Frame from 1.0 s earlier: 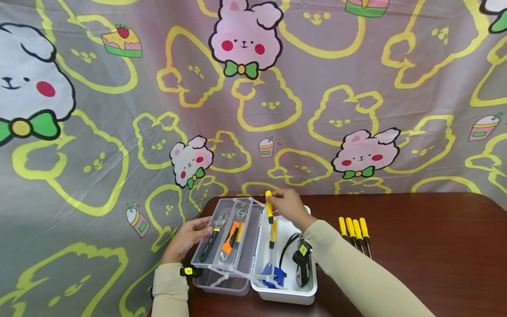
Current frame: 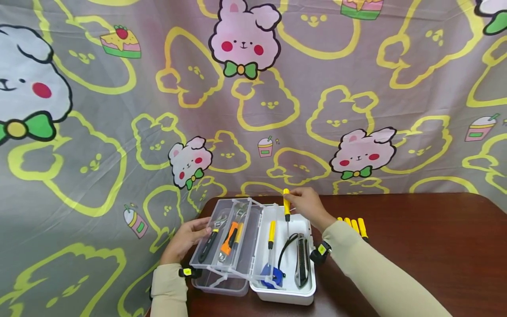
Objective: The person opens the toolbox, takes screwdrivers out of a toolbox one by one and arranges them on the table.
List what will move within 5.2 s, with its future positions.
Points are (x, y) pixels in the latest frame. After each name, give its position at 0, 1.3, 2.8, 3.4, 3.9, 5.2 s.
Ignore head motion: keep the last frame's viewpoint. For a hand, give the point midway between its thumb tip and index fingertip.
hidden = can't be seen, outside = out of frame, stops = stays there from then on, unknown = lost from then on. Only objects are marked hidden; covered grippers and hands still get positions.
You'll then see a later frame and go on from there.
yellow-handled screwdriver: (287, 212) (310, 213) (345, 221) (354, 224) (361, 225) (372, 232)
right hand: (284, 197) (308, 197) (344, 205) (353, 207) (360, 210) (368, 216)

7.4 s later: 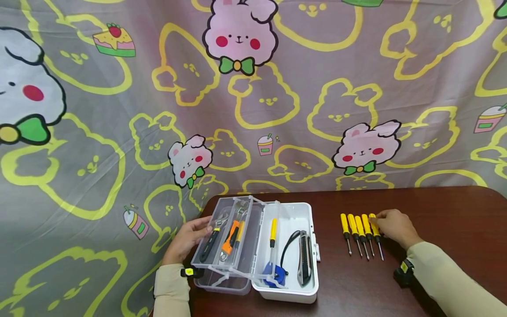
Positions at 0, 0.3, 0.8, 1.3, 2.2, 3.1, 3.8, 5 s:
right hand: (373, 221) (374, 222) (374, 222) (374, 222) (373, 220) (347, 209) (314, 207) (271, 215)

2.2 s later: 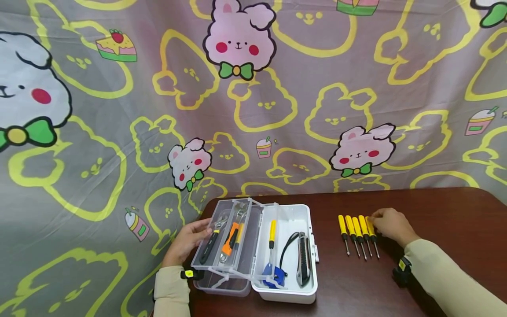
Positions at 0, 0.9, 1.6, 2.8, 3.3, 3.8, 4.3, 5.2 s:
right hand: (370, 220) (344, 210) (312, 208) (271, 216) (266, 224) (266, 234) (264, 230) (259, 228)

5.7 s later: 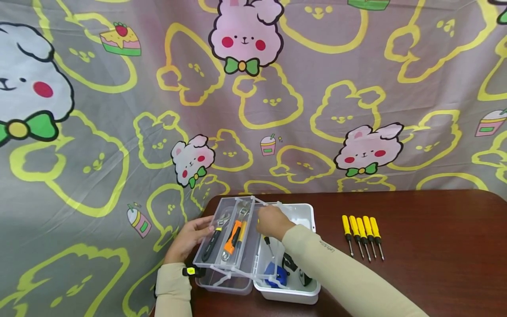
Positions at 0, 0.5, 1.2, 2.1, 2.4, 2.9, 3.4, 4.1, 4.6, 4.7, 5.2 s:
yellow-handled screwdriver: (266, 238) (266, 238) (266, 234) (273, 228) (276, 226) (284, 223) (291, 222) (301, 220) (312, 219) (314, 219) (325, 220)
right hand: (262, 227) (262, 227) (264, 221) (268, 217) (273, 214) (279, 212) (287, 211) (297, 210) (308, 208) (311, 208) (321, 209)

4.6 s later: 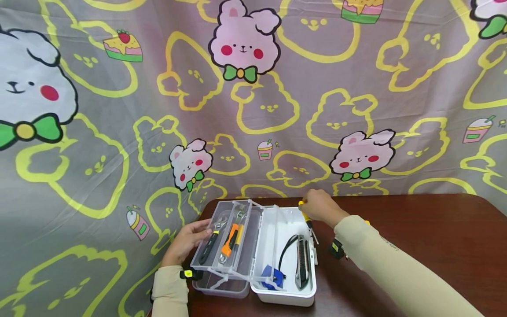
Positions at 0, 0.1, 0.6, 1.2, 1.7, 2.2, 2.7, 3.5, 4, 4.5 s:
yellow-handled screwdriver: (308, 221) (311, 221) (321, 222) (328, 222) (339, 222) (345, 222) (351, 222) (362, 223) hidden hidden
right hand: (305, 211) (308, 211) (317, 212) (321, 209) (333, 211) (339, 211) (346, 212) (358, 214) unknown

